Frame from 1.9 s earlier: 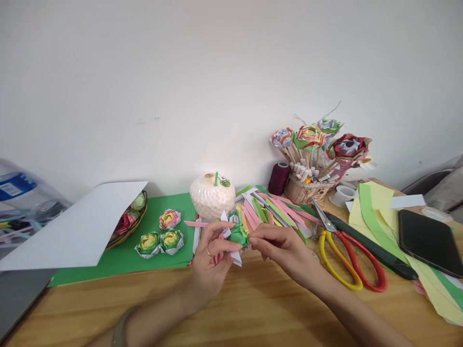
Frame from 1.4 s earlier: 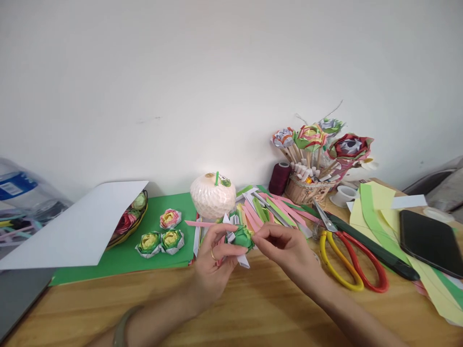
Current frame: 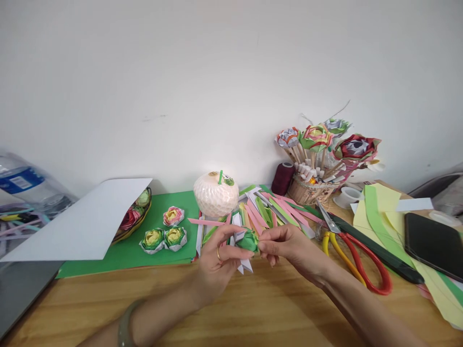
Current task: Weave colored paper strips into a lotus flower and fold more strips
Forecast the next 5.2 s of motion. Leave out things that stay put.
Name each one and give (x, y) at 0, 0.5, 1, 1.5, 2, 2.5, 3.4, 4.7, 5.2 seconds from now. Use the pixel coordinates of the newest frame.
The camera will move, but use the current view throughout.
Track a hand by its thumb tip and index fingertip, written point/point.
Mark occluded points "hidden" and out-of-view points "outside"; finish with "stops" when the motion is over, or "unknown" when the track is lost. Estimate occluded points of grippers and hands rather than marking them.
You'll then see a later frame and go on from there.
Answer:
green and yellow paper lotus with white strip ends: (249, 242) (249, 242) (249, 242) (248, 240) (248, 242) (247, 239) (242, 248) (244, 265) (241, 243)
left hand: (244, 255)/(255, 259) (243, 255)/(253, 258) (242, 254)/(251, 258) (242, 252)/(251, 255) (241, 253)/(252, 260) (242, 250)/(251, 254) (236, 229)/(239, 229) (245, 238)/(248, 248) (234, 223)/(241, 224)
right hand: (255, 245)/(262, 257) (254, 246)/(262, 256) (255, 249)/(260, 255) (255, 246)/(259, 252) (255, 249)/(260, 254) (256, 246)/(256, 250) (256, 239)/(251, 239) (253, 248)/(259, 258) (265, 237)/(266, 250)

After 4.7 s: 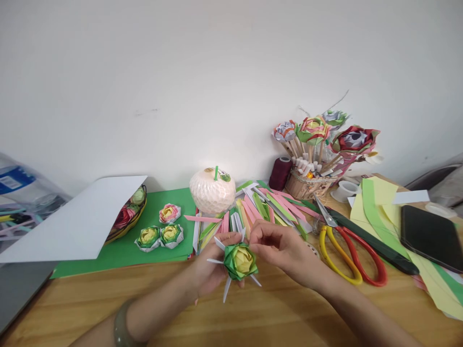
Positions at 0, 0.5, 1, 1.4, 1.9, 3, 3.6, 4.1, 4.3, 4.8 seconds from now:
green and yellow paper lotus with white strip ends: (240, 261) (237, 239) (239, 225) (242, 226) (243, 229) stops
left hand: (241, 234)/(244, 244) (230, 219)/(237, 220) (231, 222)/(229, 219) (237, 232)/(235, 230) (238, 234)/(237, 232) (236, 237)/(240, 237) (237, 237)/(237, 235) (236, 236)/(236, 234) (236, 238)/(238, 237) (236, 239)/(242, 240)
right hand: (248, 244)/(254, 254) (260, 232)/(262, 245) (250, 234)/(245, 236) (250, 229)/(249, 236) (256, 236)/(253, 241) (255, 223)/(259, 243) (251, 227)/(250, 238) (251, 228)/(252, 238) (251, 232)/(255, 242) (249, 239)/(254, 243)

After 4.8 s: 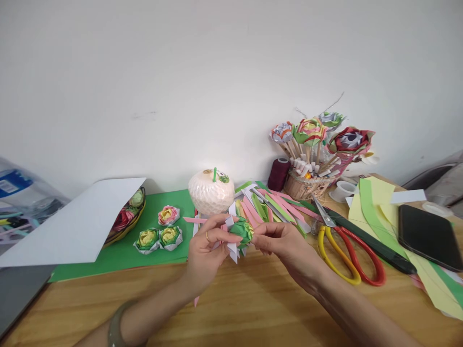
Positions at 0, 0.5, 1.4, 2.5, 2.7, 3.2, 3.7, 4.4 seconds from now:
left hand: (234, 241)/(240, 242) (234, 238)/(238, 238) (234, 239)/(236, 240) (236, 237)/(234, 236) (234, 230)/(229, 229) (232, 227)/(230, 223) (237, 230)/(233, 227) (236, 230)/(234, 225)
right hand: (248, 240)/(252, 244) (249, 232)/(250, 244) (250, 232)/(249, 242) (256, 229)/(256, 243) (267, 224)/(264, 232) (256, 241)/(250, 241) (261, 235)/(255, 240) (260, 234)/(255, 239)

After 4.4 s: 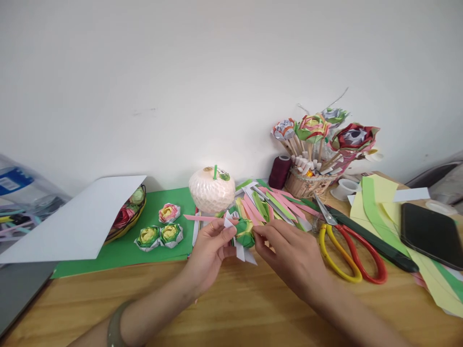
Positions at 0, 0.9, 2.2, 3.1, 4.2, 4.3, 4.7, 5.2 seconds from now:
left hand: (237, 227)/(234, 222) (236, 227)/(234, 222) (229, 216)/(236, 208) (247, 234)/(243, 221) stops
right hand: (261, 232)/(255, 237) (258, 231)/(251, 240) (255, 236)/(256, 247) (257, 229)/(253, 236) (252, 227)/(251, 237) (251, 227)/(249, 237) (253, 227)/(252, 237) (252, 228)/(252, 239)

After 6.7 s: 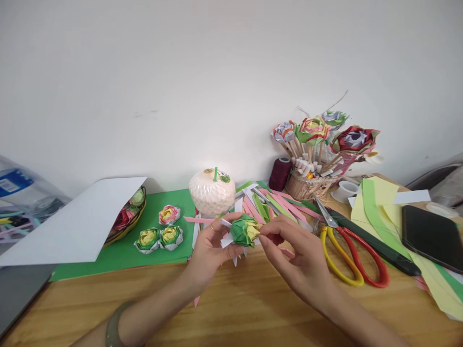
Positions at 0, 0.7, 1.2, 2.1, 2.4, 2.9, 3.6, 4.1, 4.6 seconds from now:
left hand: (247, 246)/(239, 216) (246, 244)/(238, 215) (247, 244)/(238, 216) (250, 246)/(237, 221) (251, 246)/(239, 223) (244, 242)/(241, 221) (232, 223)/(251, 235) (230, 222)/(247, 225) (217, 214)/(242, 209)
right hand: (264, 237)/(261, 242) (262, 228)/(259, 244) (257, 227)/(254, 239) (256, 230)/(248, 236) (253, 234)/(247, 236) (259, 230)/(251, 233) (261, 237)/(254, 237) (256, 239)/(249, 238) (256, 236)/(253, 243)

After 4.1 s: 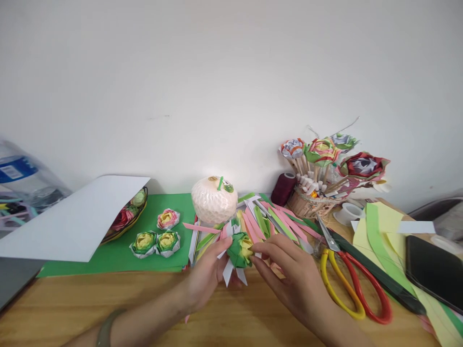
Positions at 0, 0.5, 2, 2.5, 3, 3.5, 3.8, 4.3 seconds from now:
green and yellow paper lotus with white strip ends: (242, 251) (244, 249) (243, 243) (245, 241) (244, 242) (244, 246) (245, 248) (250, 241)
left hand: (231, 235)/(247, 240) (219, 226)/(243, 223) (243, 255)/(241, 228) (236, 246)/(234, 220) (236, 245)/(235, 220) (232, 236)/(239, 221) (232, 236)/(241, 224) (234, 247)/(244, 228)
right hand: (257, 257)/(250, 255) (258, 254)/(254, 261) (259, 252)/(254, 259) (256, 246)/(251, 263) (251, 250)/(249, 259) (266, 252)/(255, 248) (259, 254)/(252, 249) (260, 243)/(259, 254)

